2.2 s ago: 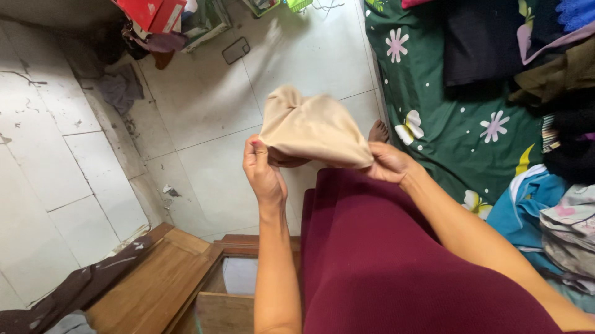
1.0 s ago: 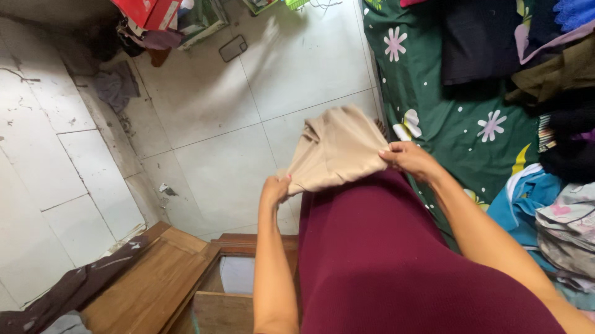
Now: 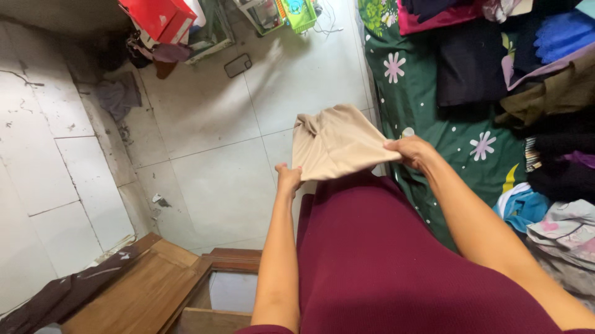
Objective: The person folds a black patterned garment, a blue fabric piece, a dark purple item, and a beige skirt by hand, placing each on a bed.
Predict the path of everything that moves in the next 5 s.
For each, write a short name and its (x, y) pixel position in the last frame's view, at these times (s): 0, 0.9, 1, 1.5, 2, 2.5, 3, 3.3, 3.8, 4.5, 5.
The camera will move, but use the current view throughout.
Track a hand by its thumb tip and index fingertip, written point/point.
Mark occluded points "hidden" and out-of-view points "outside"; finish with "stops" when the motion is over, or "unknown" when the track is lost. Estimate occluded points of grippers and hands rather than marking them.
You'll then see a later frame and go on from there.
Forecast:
beige skirt: (339, 145) (339, 113) (343, 109) (349, 115) (354, 117) (396, 103) (548, 170) (514, 138) (469, 109) (447, 128) (447, 131)
left hand: (300, 165)/(292, 165) (284, 124)/(274, 105) (284, 113)/(280, 108) (304, 137)/(293, 134) (300, 121)/(299, 106) (324, 118)/(323, 92) (448, 143)/(454, 140) (473, 32)/(460, 32) (407, 116)/(397, 114) (400, 165)/(392, 153) (425, 100)/(428, 78)
right hand: (385, 144)/(385, 146) (403, 89)/(398, 88) (406, 85)/(401, 88) (411, 91)/(410, 94) (424, 81)/(422, 81) (487, 90)/(487, 74) outside outside (530, 127)/(531, 125) (475, 168)/(486, 155) (483, 112)/(499, 80)

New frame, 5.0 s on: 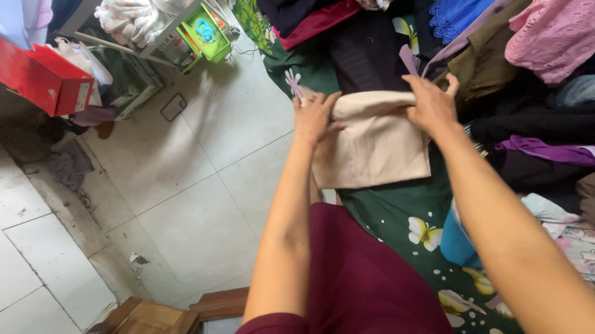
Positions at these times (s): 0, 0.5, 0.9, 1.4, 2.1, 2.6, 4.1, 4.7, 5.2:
beige skirt: (372, 141) (371, 143) (350, 147) (349, 164) (322, 173) (308, 158) (332, 116) (362, 62) (353, 68)
left hand: (338, 113)/(333, 89) (339, 119)/(327, 109) (368, 128)/(355, 131) (347, 165)/(352, 156) (255, 154)/(305, 140) (286, 169)/(292, 147) (344, 101)/(320, 92) (363, 78)/(324, 75) (349, 95)/(329, 100)
right hand: (403, 111)/(408, 73) (421, 124)/(416, 113) (356, 166)/(357, 152) (353, 186)/(358, 135) (373, 196)/(324, 193) (352, 179)/(321, 157) (345, 122)/(334, 95) (367, 60)/(389, 21) (348, 80)/(361, 44)

